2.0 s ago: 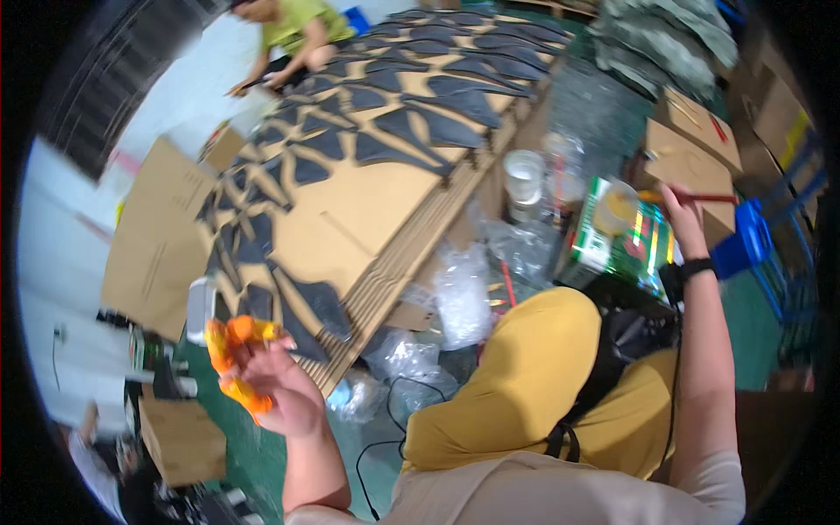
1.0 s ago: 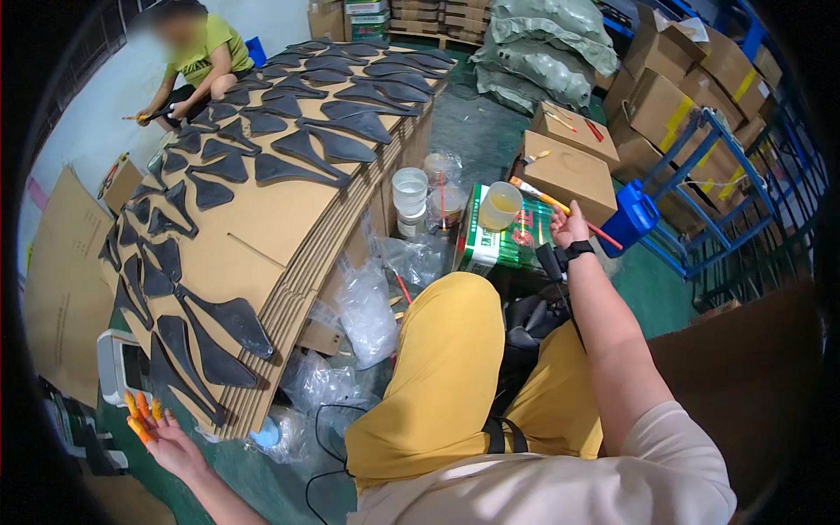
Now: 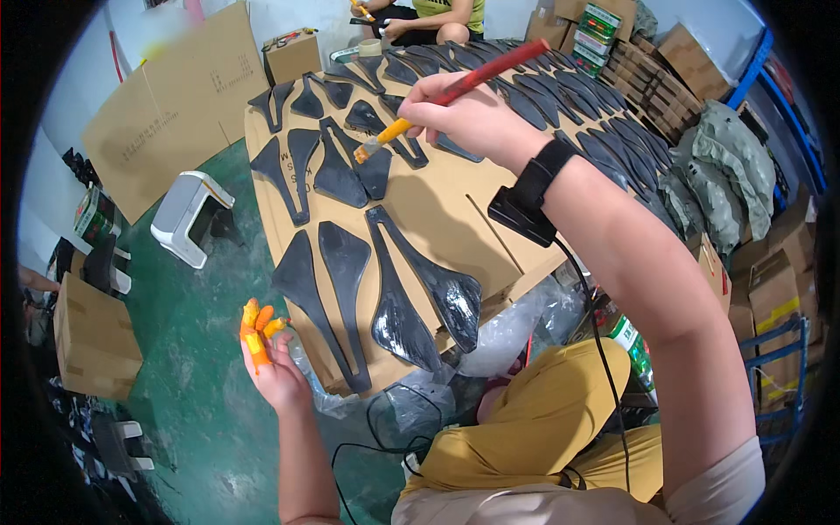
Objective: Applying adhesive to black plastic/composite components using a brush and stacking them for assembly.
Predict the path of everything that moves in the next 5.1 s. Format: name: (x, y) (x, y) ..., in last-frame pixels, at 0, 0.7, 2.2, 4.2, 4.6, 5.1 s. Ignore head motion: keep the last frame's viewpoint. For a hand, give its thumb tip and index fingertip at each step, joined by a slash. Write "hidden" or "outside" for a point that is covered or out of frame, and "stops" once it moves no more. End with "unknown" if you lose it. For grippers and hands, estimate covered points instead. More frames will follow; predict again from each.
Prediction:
long brush with red and yellow handle: (446, 96) (395, 100) (363, 85) (691, 167) (760, 330) (751, 417)
left hand: (255, 336)/(249, 309) (263, 336)/(262, 310) (268, 337)/(264, 313) (245, 349)/(237, 319) (565, 360)/(579, 303) (610, 390)/(602, 384)
right hand: (407, 113)/(410, 122) (372, 128)/(386, 133) (352, 103)/(363, 121) (668, 150)/(653, 141) (761, 323)/(758, 304) (767, 381)/(765, 367)

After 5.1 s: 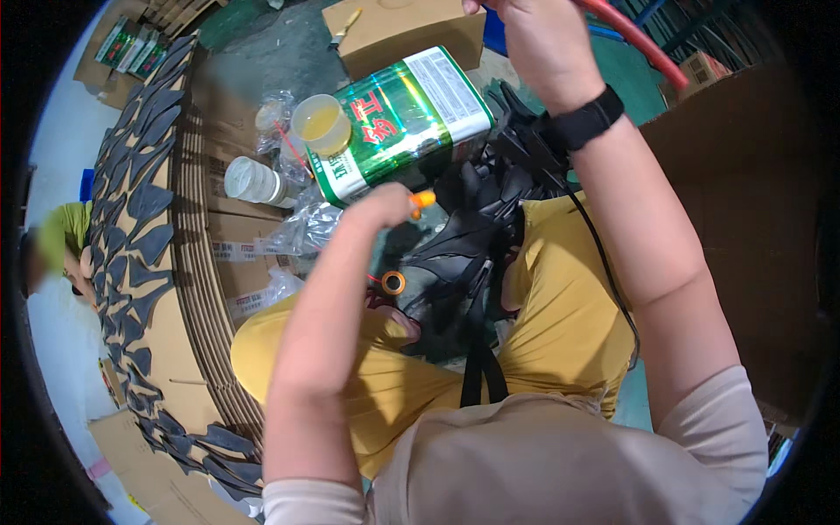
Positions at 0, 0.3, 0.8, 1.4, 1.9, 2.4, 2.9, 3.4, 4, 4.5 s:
long brush with red and yellow handle: (584, 4) outside outside (458, 13) (376, 39) (333, 96) (357, 64) (339, 59) stops
black two-lobed saddle-shaped piece: hidden hidden hidden (247, 104) (291, 131) (309, 165) (310, 128) (314, 107) (306, 107) (304, 108)
left hand: (411, 210)/(406, 210) (458, 256)/(448, 252) (455, 245)/(445, 237) (257, 239)/(259, 202) (232, 213)/(276, 189) (298, 202)/(332, 172) (306, 133)/(281, 94) (307, 119)/(294, 89) (299, 112)/(289, 84) (297, 102)/(277, 77)
right hand: outside outside outside outside (317, 45)/(309, 54) (267, 107)/(291, 103) (298, 77)/(329, 66) (300, 80)/(326, 67) (300, 87)/(323, 66) (299, 77)/(322, 65)

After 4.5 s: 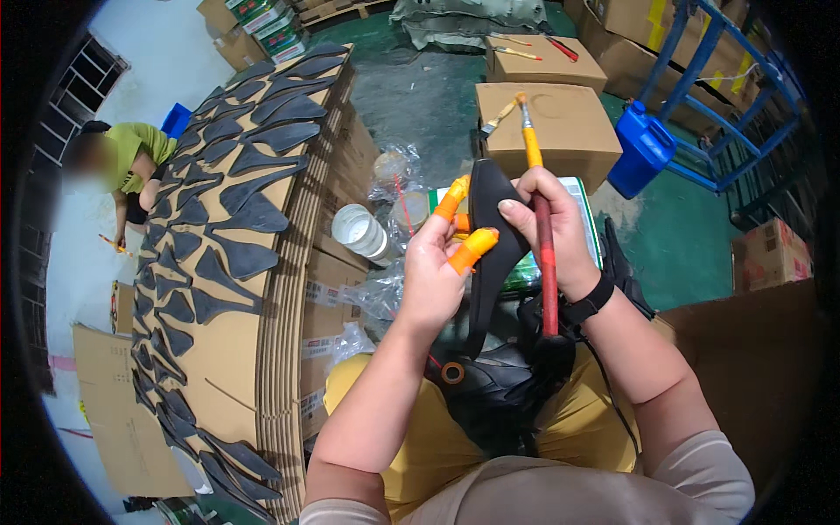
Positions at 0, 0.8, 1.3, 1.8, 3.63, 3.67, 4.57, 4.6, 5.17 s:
long brush with red and yellow handle: (541, 207) (561, 155) (507, 173) (565, 135) (586, 130) (584, 129) (584, 134) (581, 136) (583, 142)
black two-lobed saddle-shaped piece: (493, 240) (395, 209) (393, 215) (404, 213) (413, 221) (412, 220) (412, 221) (411, 221) (392, 220)
left hand: (491, 234)/(471, 186) (393, 210)/(384, 182) (385, 226)/(384, 199) (397, 225)/(396, 200) (405, 221)/(395, 177) (407, 221)/(396, 177) (400, 222)/(391, 176) (398, 221)/(389, 176) (369, 205)/(370, 171)
right hand: (500, 209)/(523, 206) (537, 147)/(526, 166) (476, 192)/(484, 199) (544, 128)/(532, 141) (556, 117)/(533, 132) (558, 113)/(534, 128) (551, 120)/(528, 137) (549, 124)/(528, 140) (545, 134)/(532, 152)

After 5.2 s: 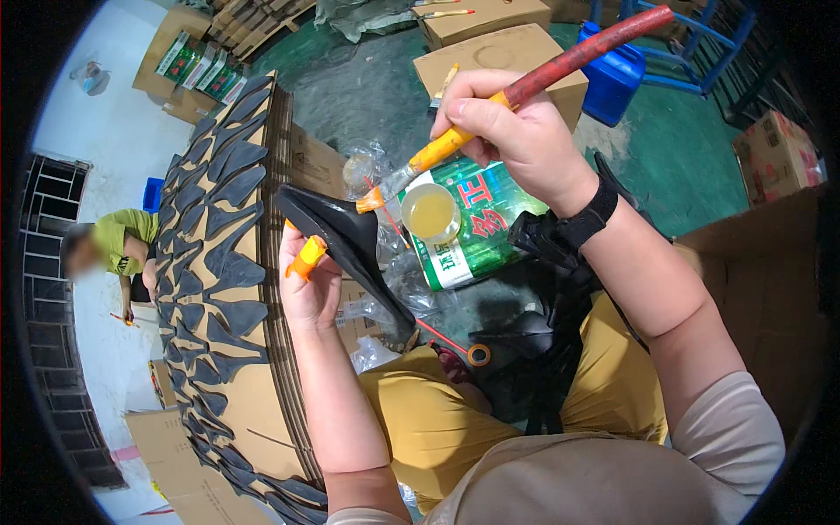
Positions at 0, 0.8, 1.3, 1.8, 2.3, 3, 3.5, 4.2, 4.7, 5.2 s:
long brush with red and yellow handle: (505, 100) (486, 121) (477, 137) (488, 105) (485, 111) (497, 121) (518, 109) (508, 111) (460, 162) (523, 76)
black two-lobed saddle-shaped piece: (346, 245) (335, 220) (346, 204) (354, 199) (349, 202) (304, 206) (286, 196) (292, 196) (289, 179) (330, 166)
left hand: (317, 241)/(310, 205) (288, 216)/(294, 192) (303, 198)/(308, 177) (309, 186)/(316, 164) (307, 187)/(314, 166) (267, 205)/(265, 189) (263, 215)/(259, 202) (262, 212)/(260, 197) (258, 212)/(241, 198) (326, 197)/(288, 167)
right hand: (452, 110)/(448, 135) (446, 144)/(448, 158) (452, 162)/(456, 166) (444, 120)/(441, 139) (450, 117)/(440, 140) (459, 135)/(456, 154) (504, 102)/(484, 116) (475, 115)/(466, 127) (437, 194)/(445, 190) (494, 72)/(481, 91)

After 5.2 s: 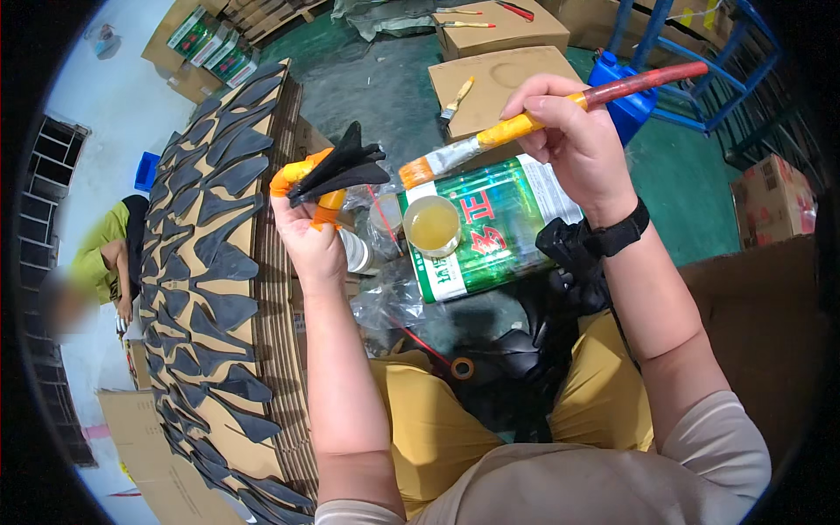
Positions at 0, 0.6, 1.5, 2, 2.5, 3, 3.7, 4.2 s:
long brush with red and yellow handle: (558, 108) (562, 123) (549, 116) (555, 122) (561, 127) (558, 143) (450, 197) (453, 187)
black two-lobed saddle-shaped piece: (341, 168) (352, 170) (324, 173) (314, 171) (304, 184) (300, 191) (401, 170) (408, 188)
left hand: (334, 199)/(298, 164) (353, 197)/(322, 163) (274, 219)/(279, 194) (271, 217)/(267, 195) (267, 225)/(272, 208) (291, 217)/(258, 205) (425, 192)/(394, 178) (378, 240)/(316, 193)
right hand: (530, 100)/(513, 115) (508, 121)/(494, 138) (524, 105)/(506, 119) (517, 113)/(503, 128) (522, 116)/(508, 126) (523, 122)/(490, 111) (408, 188)/(446, 161) (425, 178)/(460, 141)

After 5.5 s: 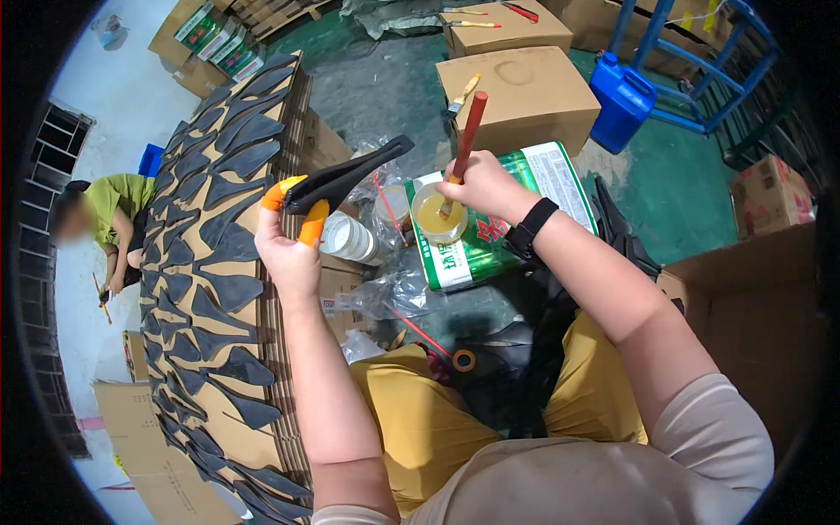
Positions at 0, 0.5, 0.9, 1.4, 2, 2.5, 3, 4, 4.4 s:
long brush with red and yellow handle: (462, 157) (543, 84) (542, 95) (545, 98) (589, 82) (591, 87) (471, 166) (513, 131) (529, 121)
black two-lobed saddle-shaped piece: (341, 177) (370, 174) (385, 174) (377, 176) (374, 180) (356, 187) (324, 189) (362, 190) (372, 192)
left hand: (321, 207)/(297, 184) (349, 202)/(332, 178) (371, 197)/(358, 171) (372, 199)/(348, 169) (338, 213)/(308, 183) (314, 220)/(287, 194) (283, 221)/(278, 196) (313, 202)/(316, 184) (325, 201)/(323, 178)
right hand: (441, 185)/(452, 183) (502, 83)/(496, 100) (480, 95)/(473, 115) (494, 93)/(484, 112) (548, 73)/(537, 89) (545, 84)/(538, 97) (447, 189)/(453, 187) (455, 133)/(453, 148) (466, 128)/(464, 142)

